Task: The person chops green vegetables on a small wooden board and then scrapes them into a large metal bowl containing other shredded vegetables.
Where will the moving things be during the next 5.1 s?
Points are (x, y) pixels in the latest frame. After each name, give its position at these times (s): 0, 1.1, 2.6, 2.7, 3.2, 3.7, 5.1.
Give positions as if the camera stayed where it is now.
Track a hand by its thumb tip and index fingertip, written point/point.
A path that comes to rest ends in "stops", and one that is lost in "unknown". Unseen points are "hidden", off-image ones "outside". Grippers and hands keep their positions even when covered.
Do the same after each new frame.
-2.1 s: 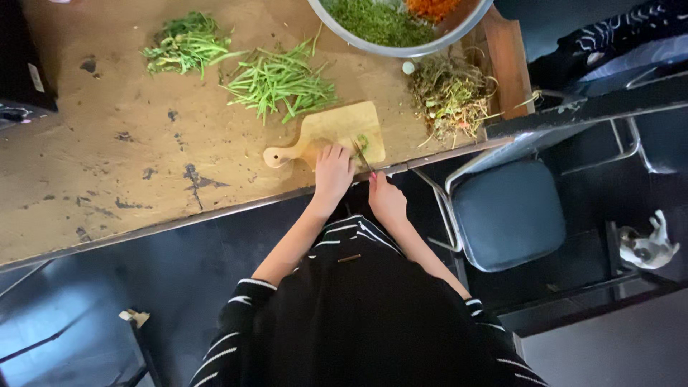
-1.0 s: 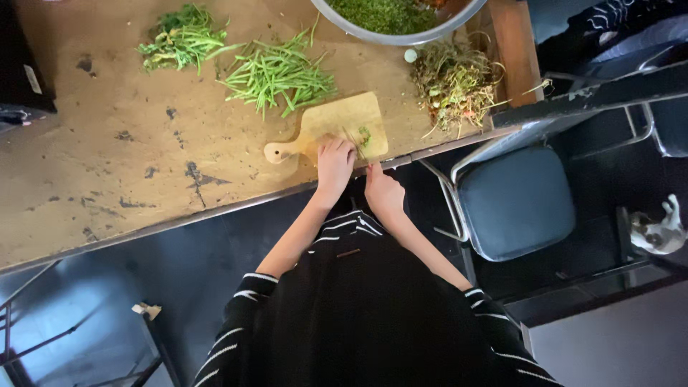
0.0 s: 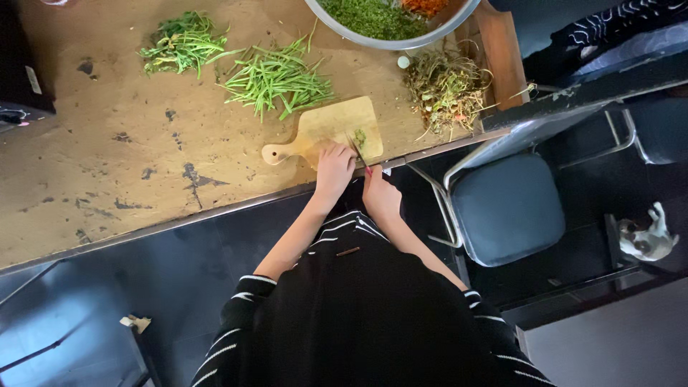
small knife with pink handle: (361, 158) (357, 156) (358, 158) (360, 153) (382, 152) (378, 151) (374, 145)
left hand: (354, 159)/(353, 157) (352, 157)/(350, 156) (349, 158)/(348, 155) (348, 155)/(347, 153) (352, 157)/(350, 156) (369, 148)/(367, 147) (365, 144)/(363, 143)
right hand: (366, 173)/(374, 175) (362, 170)/(368, 162) (364, 176)/(372, 178) (370, 168)/(376, 170) (392, 161)/(396, 160) (386, 163)/(392, 168) (382, 159)/(390, 163)

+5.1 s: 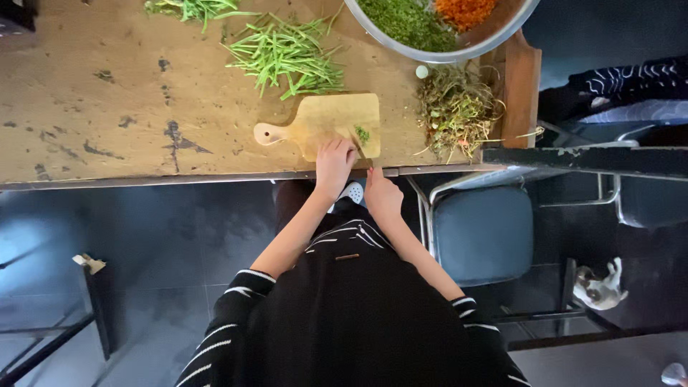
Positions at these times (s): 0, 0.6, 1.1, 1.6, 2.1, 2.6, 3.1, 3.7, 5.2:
small knife with pink handle: (362, 154) (357, 148) (355, 150) (353, 146) (353, 149) (381, 159) (374, 158) (377, 160) (369, 156)
right hand: (368, 170)/(375, 175) (366, 166)/(371, 167) (364, 167)/(370, 168) (365, 165)/(368, 166) (363, 162)/(368, 161) (387, 169)/(394, 171) (381, 173)/(381, 172) (382, 177)/(384, 178) (378, 170)/(382, 167)

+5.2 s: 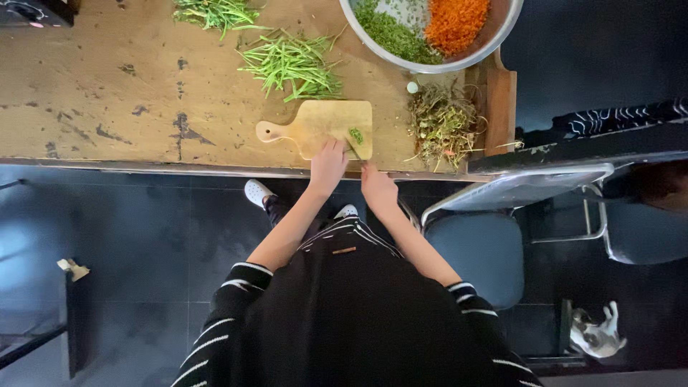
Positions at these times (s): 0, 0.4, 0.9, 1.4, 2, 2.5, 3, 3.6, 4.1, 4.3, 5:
small knife with pink handle: (357, 155) (354, 154) (351, 154) (371, 150) (371, 151) (356, 159) (350, 156) (356, 155) (349, 147) (345, 156) (342, 150)
right hand: (365, 168)/(369, 167) (358, 169)/(364, 174) (358, 171)/(364, 168) (370, 168)/(368, 165) (365, 169)/(360, 171) (362, 175)/(368, 178) (358, 171)/(363, 169) (360, 167)/(364, 170) (351, 166)/(356, 164) (347, 168)/(352, 174) (347, 170)/(351, 165)

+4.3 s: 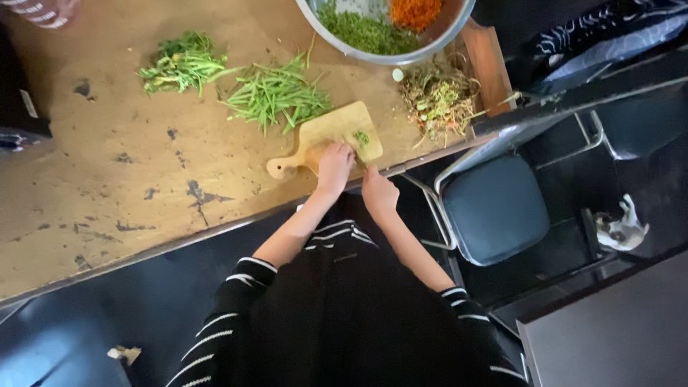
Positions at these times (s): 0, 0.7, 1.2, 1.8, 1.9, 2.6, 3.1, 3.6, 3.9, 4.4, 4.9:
small knife with pink handle: (358, 158) (354, 154) (360, 152) (380, 149) (383, 155) (384, 153) (375, 151) (370, 148) (370, 143) (370, 155) (371, 155)
left hand: (354, 157)/(350, 155) (348, 160)/(346, 157) (346, 159)/(346, 156) (354, 159)/(352, 154) (355, 158)/(353, 154) (368, 150)/(365, 148) (367, 150)/(365, 149) (368, 152)/(366, 151) (371, 154)/(370, 153) stops
right hand: (364, 169)/(370, 173) (365, 171)/(366, 164) (369, 166)/(375, 169) (392, 160)/(399, 168) (393, 160)/(400, 165) (394, 167)/(399, 171) (386, 164)/(393, 169) (381, 163)/(387, 166) (380, 157)/(382, 153) (381, 166)/(385, 166) (378, 170)/(382, 167)

